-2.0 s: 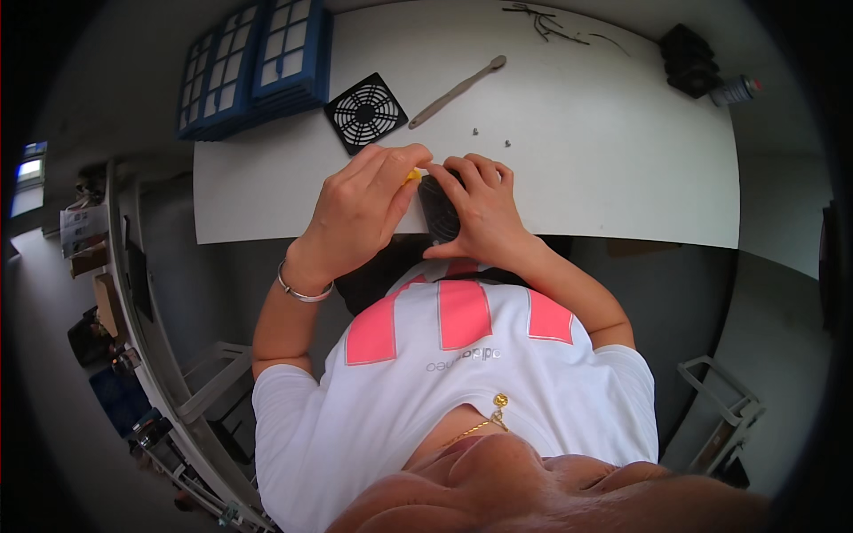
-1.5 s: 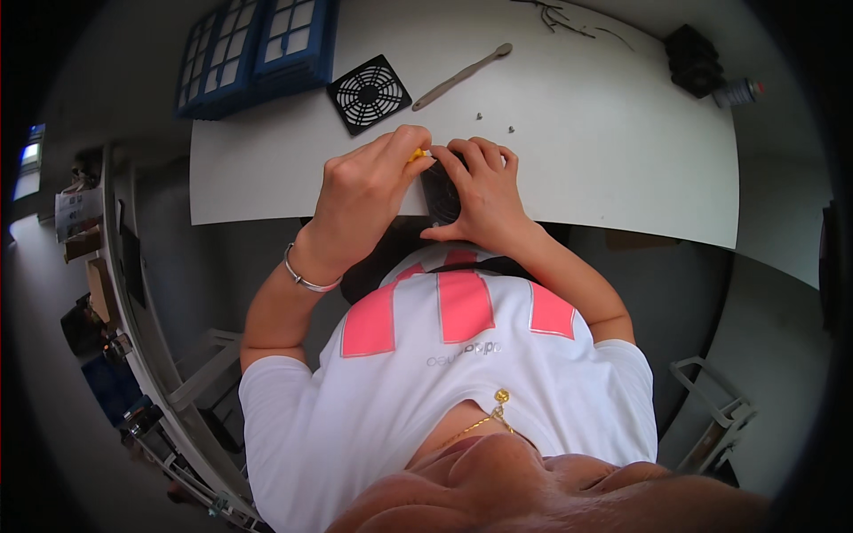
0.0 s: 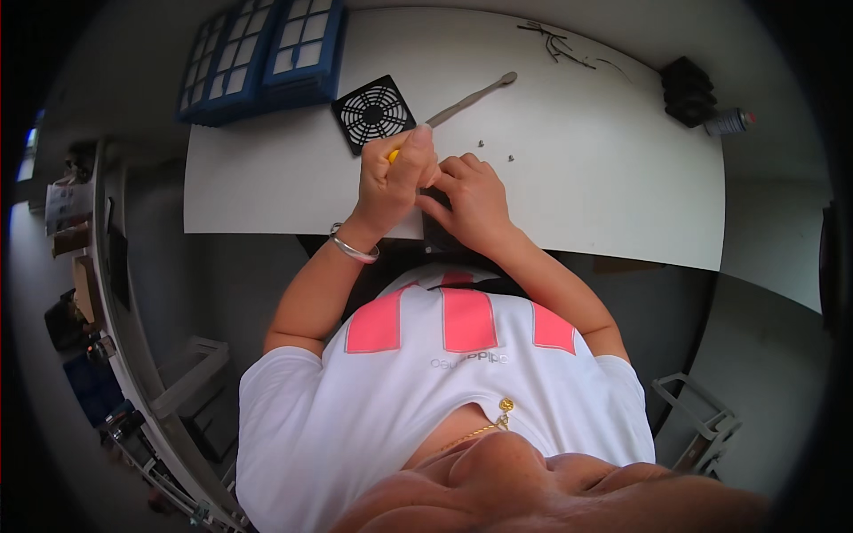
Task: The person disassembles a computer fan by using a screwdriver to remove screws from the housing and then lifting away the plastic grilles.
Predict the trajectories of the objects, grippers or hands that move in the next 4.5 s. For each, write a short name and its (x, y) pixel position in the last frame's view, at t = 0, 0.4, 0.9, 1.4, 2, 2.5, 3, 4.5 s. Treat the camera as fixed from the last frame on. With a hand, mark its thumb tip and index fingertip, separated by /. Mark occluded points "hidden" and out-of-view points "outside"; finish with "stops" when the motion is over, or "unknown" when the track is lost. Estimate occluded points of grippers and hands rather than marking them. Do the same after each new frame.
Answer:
yellow-handled screwdriver: (396, 157) (399, 185) (395, 167) (413, 177) hidden hidden (415, 174) hidden
black plastic fan grille: (441, 223) (440, 227) (435, 228) (435, 223) (435, 215) (433, 216) (437, 212) (445, 206)
left hand: (421, 127)/(409, 175) (416, 163)/(416, 200) (412, 171)/(425, 172) (409, 165)/(417, 149) (392, 192)/(386, 179) (414, 175)/(417, 169) (399, 164)/(386, 161) (409, 173)/(404, 164)

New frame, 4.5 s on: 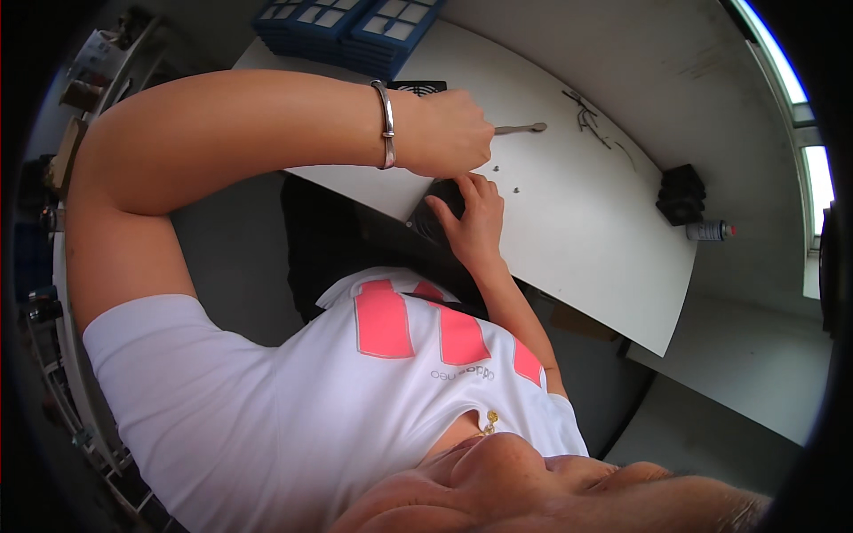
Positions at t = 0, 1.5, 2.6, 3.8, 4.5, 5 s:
yellow-handled screwdriver: hidden hidden (422, 127) (414, 175) (377, 152) (375, 184)
black computer fan: (441, 213) (434, 217) (438, 216) (444, 220) (446, 218) (426, 221)
black plastic fan grille: (444, 211) (435, 216) (439, 215) (445, 218) (447, 215) (428, 219)
small silver screw: hidden hidden (441, 177) hidden (515, 174) (515, 174)
small silver screw: hidden hidden hidden (406, 228) (408, 207) (414, 188)
left hand: (437, 162)/(436, 152) (442, 166)/(439, 161) (413, 115)/(395, 125) (414, 190)/(404, 179) (369, 159)/(374, 150) (356, 193)/(375, 174)
right hand: (431, 201)/(448, 171) (443, 180)/(449, 163) (441, 181)/(449, 175) (515, 181)/(514, 172) (454, 265)/(451, 202) (410, 257)/(431, 181)

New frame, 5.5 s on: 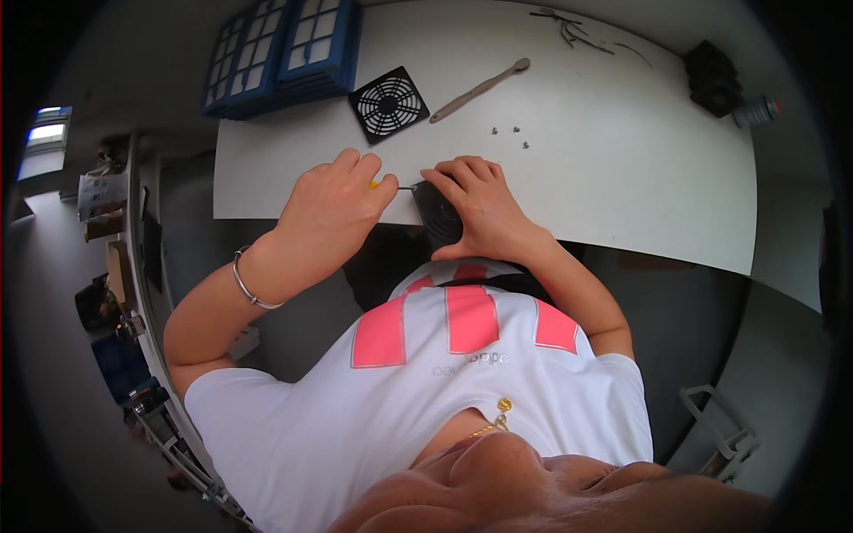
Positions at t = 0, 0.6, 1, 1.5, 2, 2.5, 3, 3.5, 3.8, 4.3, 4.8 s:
yellow-handled screwdriver: (380, 185) (409, 180) (395, 173) hidden hidden hidden (410, 162) (393, 153) (383, 148) (366, 139) (379, 182)
black computer fan: (443, 213) (436, 211) (430, 205) (434, 203) (428, 205) (431, 206) (434, 202) (438, 199) (439, 198) (447, 197) (465, 198)
black plastic fan grille: (444, 211) (437, 209) (431, 202) (435, 200) (428, 202) (432, 204) (435, 200) (438, 196) (441, 196) (449, 194) (469, 196)
small silver screw: (416, 188) (412, 182) (417, 171) hidden hidden hidden (421, 164) (425, 161) (427, 162) (430, 162) hidden
left hand: (366, 201)/(384, 183) (381, 186)/(372, 181) (387, 177)/(355, 188) (384, 178)/(385, 167) (393, 160)/(383, 156) (399, 166)/(389, 160) (383, 175)/(386, 159) (395, 166)/(381, 162) (400, 151)/(401, 138) (377, 142)/(378, 158) (401, 198)/(383, 175)
right hand: (441, 252)/(428, 172) (432, 247)/(430, 172) (417, 240)/(431, 166) stops

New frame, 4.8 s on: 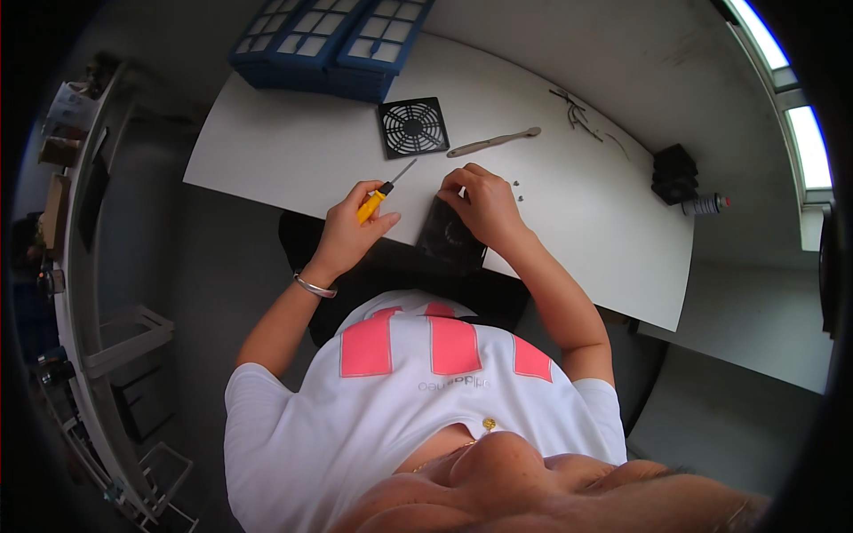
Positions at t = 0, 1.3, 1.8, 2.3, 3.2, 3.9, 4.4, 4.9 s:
yellow-handled screwdriver: (378, 197) (423, 167) (427, 169) (436, 164) (451, 161) (472, 166) (462, 155) (372, 172)
left hand: (397, 218)/(383, 191) (422, 175)/(428, 160) (430, 173)/(433, 159) (440, 170)/(443, 156) (458, 163)/(461, 148) (494, 177)/(466, 158) (487, 157)/(458, 149) (362, 134)/(364, 160)

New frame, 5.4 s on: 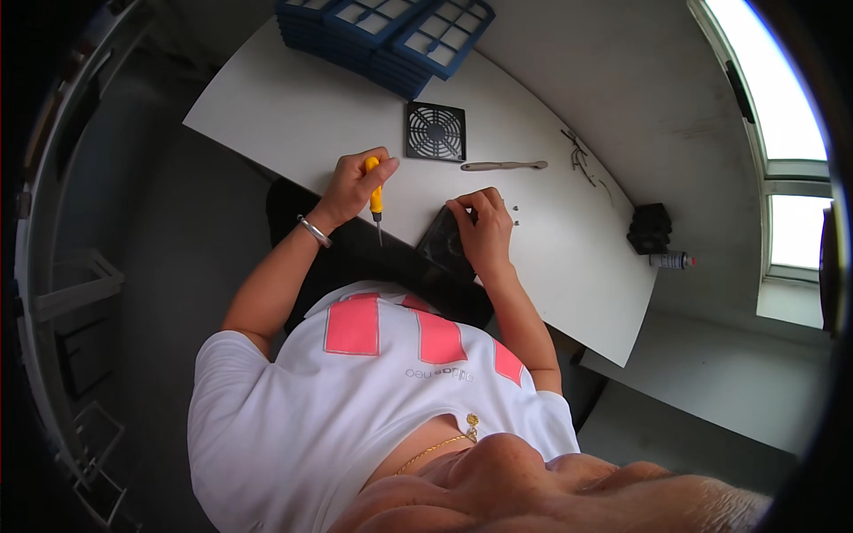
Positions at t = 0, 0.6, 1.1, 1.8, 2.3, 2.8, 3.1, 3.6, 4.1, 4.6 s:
yellow-handled screwdriver: (376, 197) (424, 245) (417, 236) (351, 109) (331, 32) (320, 27) (306, 25) (328, 25) (326, 28) (315, 143)
stack of blue-framed filters: (382, 39) (382, 39) (382, 39) (382, 39) (388, 14) (381, 16) stops
left hand: (393, 161)/(379, 181) (435, 279)/(424, 239) (431, 263)/(422, 235) (384, 120)/(377, 103) (351, 50)/(355, 10) (346, 34)/(344, 8) (335, 29)/outside (350, 35)/(350, 9) (350, 30)/(347, 12) (338, 101)/(347, 95)
right hand: (451, 203)/(461, 203) (455, 207)/(467, 208) (467, 206)/(468, 201) (527, 204)/(528, 197) (463, 60)/(471, 60) (445, 53)/(457, 46) (444, 52)/(458, 41) (414, 62)/(458, 39) (414, 59)/(455, 35) (456, 99)/(489, 77)

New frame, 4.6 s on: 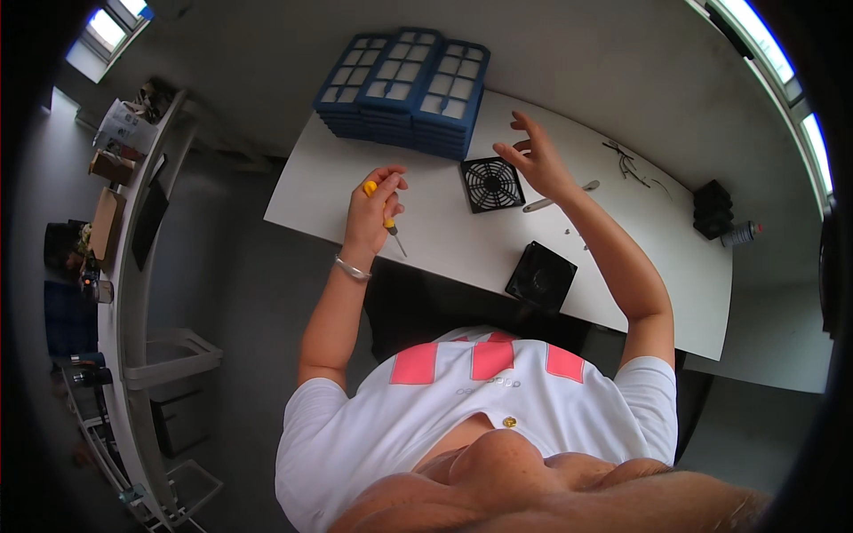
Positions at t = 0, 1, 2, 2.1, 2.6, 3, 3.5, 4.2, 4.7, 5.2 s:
yellow-handled screwdriver: (385, 217) (481, 264) (479, 294) (479, 297) (484, 303) (489, 304) (473, 273) (486, 281) (495, 283) (493, 283)
black computer fan: (541, 278) (531, 271) (527, 275) (527, 277) (534, 277) (538, 275) (546, 265) (526, 270) stops
black plastic fan grille: (544, 277) (536, 270) (618, 276) (616, 276) (622, 277) (622, 277) (622, 277) (622, 277) (615, 283) (600, 298)
left hand: (393, 177)/(400, 169) (506, 295)/(511, 239) (493, 297)/(502, 282) (493, 298)/(503, 284) (503, 300)/(510, 288) (514, 302)/(523, 286) (503, 269)/(505, 259) (510, 305)/(503, 235) (517, 304)/(511, 232) (517, 303)/(508, 232)
right hand: (494, 147)/(516, 114) (520, 302)/(544, 239) (595, 291)/(633, 260) (596, 290)/(631, 261) (541, 320)/(545, 298) (539, 313)/(547, 300) (579, 277)/(559, 273) (558, 288)/(540, 281) (598, 336)/(616, 287) (597, 332)/(608, 307)

